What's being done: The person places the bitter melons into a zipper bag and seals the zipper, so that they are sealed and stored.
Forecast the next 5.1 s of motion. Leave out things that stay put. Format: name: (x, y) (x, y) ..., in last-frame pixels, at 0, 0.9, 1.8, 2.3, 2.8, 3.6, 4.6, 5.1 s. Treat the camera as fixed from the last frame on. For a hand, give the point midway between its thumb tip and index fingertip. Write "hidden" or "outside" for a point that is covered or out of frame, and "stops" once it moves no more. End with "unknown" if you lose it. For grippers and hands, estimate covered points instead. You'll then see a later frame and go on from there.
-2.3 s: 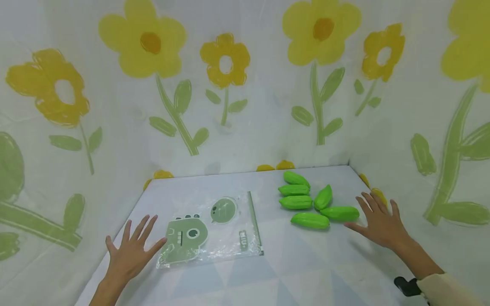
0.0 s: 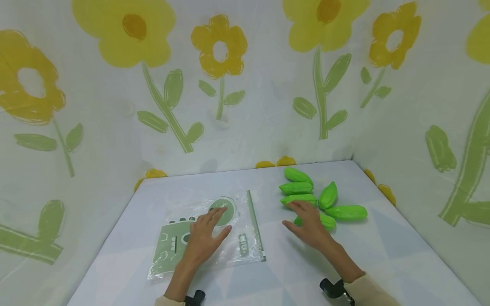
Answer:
left hand: (227, 218) (246, 210) (248, 214) (252, 216) (253, 215) (248, 219) (241, 221) (231, 218)
right hand: (284, 215) (266, 217) (255, 218) (252, 220) stops

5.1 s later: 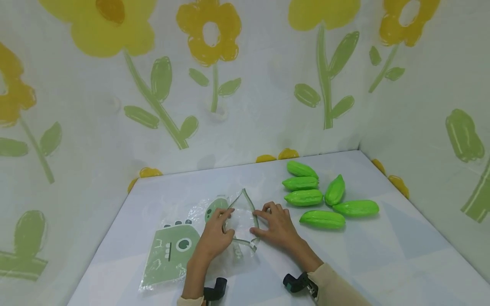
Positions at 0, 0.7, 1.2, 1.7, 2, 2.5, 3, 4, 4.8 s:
clear zipper bag with green dinosaur print: (200, 241) (196, 239) (193, 239) (191, 238) stops
green bitter melon: (323, 220) (323, 220) (323, 220) (323, 220) (323, 220) (321, 220) (320, 220) (308, 216) (287, 216)
left hand: (231, 220) (215, 216) (220, 218) stops
right hand: (251, 223) (249, 224) (249, 222) (292, 209) (313, 212) (320, 216) (322, 220) (310, 213) (292, 213)

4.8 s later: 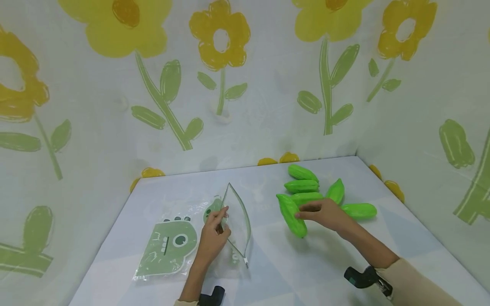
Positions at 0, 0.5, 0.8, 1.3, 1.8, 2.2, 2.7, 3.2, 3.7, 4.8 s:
green bitter melon: (292, 216) (278, 213) (268, 213) (252, 212) (243, 216) (242, 220) (236, 227) stops
right hand: (296, 214) (282, 211) (274, 212) (256, 213) (246, 215) (247, 217) (265, 214) (302, 212) (327, 208) (354, 210)

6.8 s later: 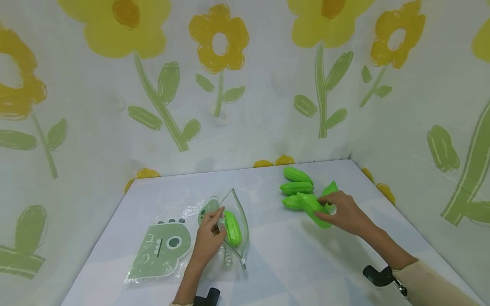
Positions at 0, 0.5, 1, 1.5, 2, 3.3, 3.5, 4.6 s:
green bitter melon: (315, 210) (295, 211) (279, 215) (263, 219) (249, 223) (237, 229) (234, 230) (230, 233)
right hand: (316, 209) (298, 207) (281, 211) (264, 215) (249, 220) (238, 226) stops

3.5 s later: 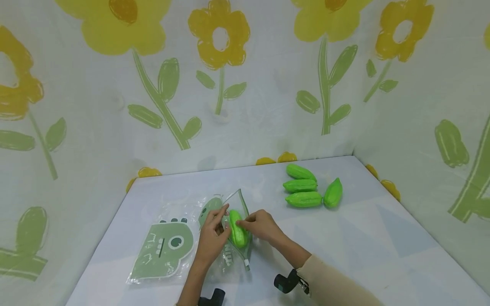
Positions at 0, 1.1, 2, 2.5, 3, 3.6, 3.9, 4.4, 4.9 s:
green bitter melon: (304, 200) (304, 200) (304, 200) (303, 200) (302, 200) (301, 202) (299, 204) (293, 209) (281, 214)
right hand: (238, 226) (241, 224) (292, 205) (302, 197) (303, 198) (302, 203) (301, 206) (293, 209) (281, 214)

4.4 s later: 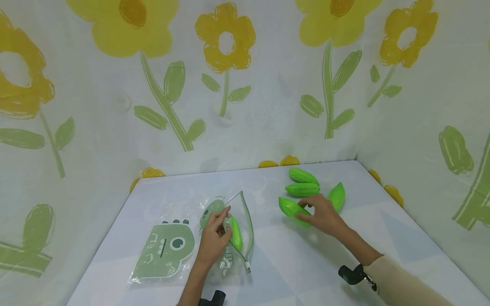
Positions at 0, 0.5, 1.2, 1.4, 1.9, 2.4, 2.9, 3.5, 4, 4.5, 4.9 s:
green bitter melon: (296, 212) (284, 217) (263, 224) (254, 226) (247, 228) (242, 231) (239, 232) stops
right hand: (296, 213) (284, 217) (264, 223) (255, 225) (248, 227) (243, 229) (238, 232) (249, 226) (280, 209) (307, 199) (325, 192)

